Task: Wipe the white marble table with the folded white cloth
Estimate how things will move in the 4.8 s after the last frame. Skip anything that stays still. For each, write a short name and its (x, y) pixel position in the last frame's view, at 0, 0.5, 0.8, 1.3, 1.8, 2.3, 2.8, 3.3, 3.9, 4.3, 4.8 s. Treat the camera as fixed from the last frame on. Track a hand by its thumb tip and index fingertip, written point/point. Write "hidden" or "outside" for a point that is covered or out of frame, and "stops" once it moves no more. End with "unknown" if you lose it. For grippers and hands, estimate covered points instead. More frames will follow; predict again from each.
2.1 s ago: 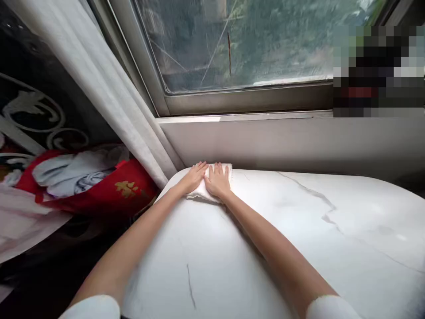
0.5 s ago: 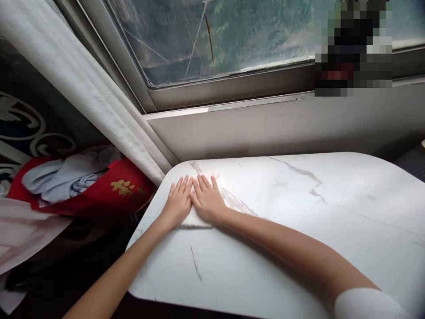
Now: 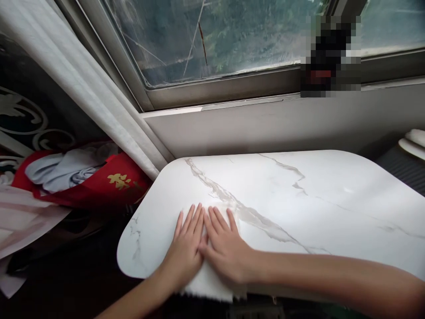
folded white cloth: (209, 253) (223, 165) (229, 180) (274, 283) (263, 180) (279, 182) (362, 292) (308, 186) (312, 171) outside (389, 202)
left hand: (205, 234)/(209, 208) (221, 159)/(220, 151) (228, 171)/(226, 161) (273, 280)/(275, 241) (260, 171)/(258, 160) (277, 171)/(273, 159) (366, 289)/(347, 241) (305, 174)/(300, 162) (311, 162)/(304, 152) outside/(407, 212) (384, 188)/(367, 171)
right hand: (201, 241)/(201, 212) (222, 157)/(221, 151) (228, 170)/(227, 161) (278, 290)/(273, 246) (263, 170)/(259, 160) (280, 173)/(275, 161) (363, 286)/(349, 247) (309, 175)/(301, 163) (313, 164)/(305, 154) outside/(415, 217) (384, 188)/(365, 173)

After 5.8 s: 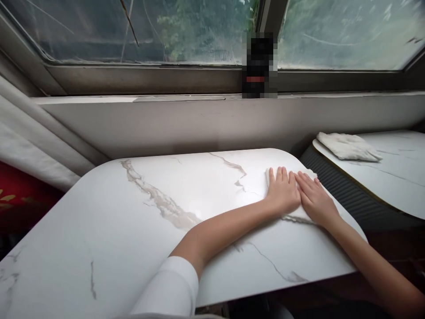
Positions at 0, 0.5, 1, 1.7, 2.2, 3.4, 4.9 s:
folded white cloth: (297, 196) (278, 245) (231, 163) (236, 231) (211, 231) (176, 268) (108, 239)
left hand: (298, 187)/(292, 172) (275, 231)/(272, 207) (229, 155)/(228, 148) (237, 220)/(238, 198) (208, 218)/(209, 196) (178, 252)/(186, 220) (105, 221)/(117, 199)
right hand: (299, 188)/(292, 174) (277, 234)/(271, 207) (233, 157)/(229, 149) (238, 226)/(235, 201) (213, 217)/(206, 197) (177, 260)/(168, 227) (91, 238)/(106, 204)

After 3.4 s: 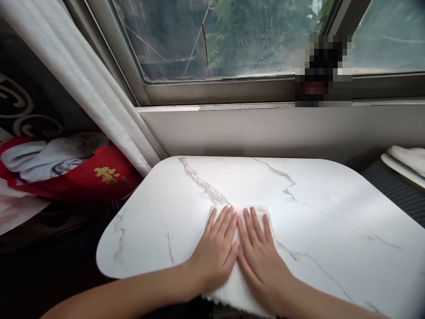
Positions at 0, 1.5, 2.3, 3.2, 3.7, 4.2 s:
folded white cloth: (239, 255) (178, 218) (173, 170) (153, 253) (187, 184) (210, 170)
left hand: (237, 242)/(242, 216) (176, 203)/(182, 187) (170, 158)/(175, 156) (150, 237)/(160, 213) (184, 174)/(188, 166) (210, 161)/(209, 155)
right hand: (238, 249)/(234, 217) (168, 214)/(176, 189) (169, 165)/(176, 154) (140, 260)/(150, 222) (183, 179)/(186, 166) (211, 166)/(211, 156)

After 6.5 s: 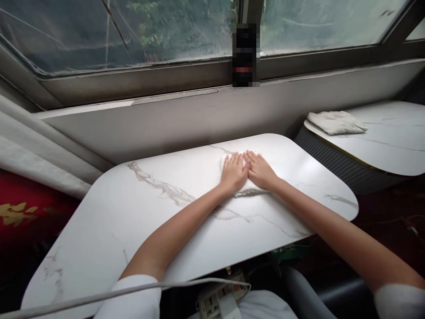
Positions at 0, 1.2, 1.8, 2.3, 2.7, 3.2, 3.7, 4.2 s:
folded white cloth: (247, 175) (318, 193) (270, 146) (311, 189) (280, 215) (240, 150) (248, 194) (217, 207)
left hand: (249, 162)/(242, 154) (338, 183)/(310, 167) (276, 134)/(264, 132) (314, 180)/(305, 166) (281, 209)/(278, 188) (239, 142)/(238, 136) (246, 182)/(246, 169) (210, 192)/(213, 180)
right hand: (244, 166)/(242, 154) (314, 188)/(307, 168) (267, 141)/(264, 133) (313, 186)/(308, 166) (281, 211)/(280, 186) (242, 145)/(239, 137) (248, 187)/(244, 169) (212, 198)/(211, 179)

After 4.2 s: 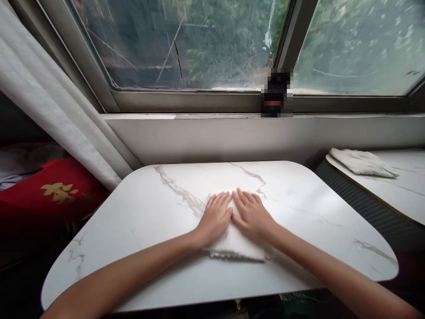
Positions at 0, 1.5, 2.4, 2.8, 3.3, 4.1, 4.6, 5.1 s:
folded white cloth: (234, 226) (163, 224) (141, 196) (116, 275) (151, 192) (212, 251) (225, 199) (240, 179)
left hand: (231, 209)/(233, 197) (159, 207)/(166, 195) (138, 186)/(146, 177) (108, 264)/(118, 236) (150, 179)/(157, 173) (214, 236)/(213, 212) (221, 189)/(225, 177) (238, 171)/(237, 164)
right hand: (231, 215)/(231, 196) (158, 221)/(166, 195) (135, 194)/(147, 177) (93, 292)/(121, 236) (149, 182)/(158, 171) (210, 247)/(206, 215) (224, 187)/(224, 175) (241, 170)/(238, 163)

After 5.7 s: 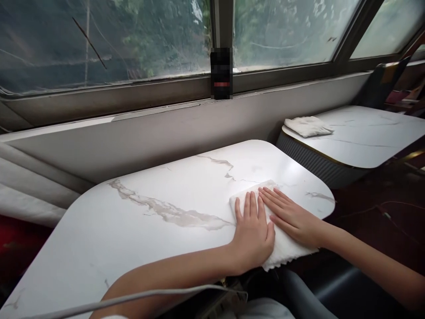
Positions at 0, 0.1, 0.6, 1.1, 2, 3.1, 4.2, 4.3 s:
folded white cloth: (271, 224) (268, 214) (234, 157) (289, 189) (259, 150) (232, 184) (210, 256) (202, 240)
left hand: (274, 223)/(264, 198) (268, 210)/(260, 188) (231, 149)/(228, 143) (290, 180)/(279, 166) (256, 144)/(251, 138) (226, 176)/(227, 163) (208, 243)/(207, 216) (198, 227)/(195, 204)
right hand: (271, 217)/(258, 196) (265, 204)/(254, 186) (233, 150)/(228, 143) (289, 179)/(277, 167) (258, 144)/(250, 139) (228, 175)/(225, 164) (214, 255)/(202, 224) (201, 233)/(190, 209)

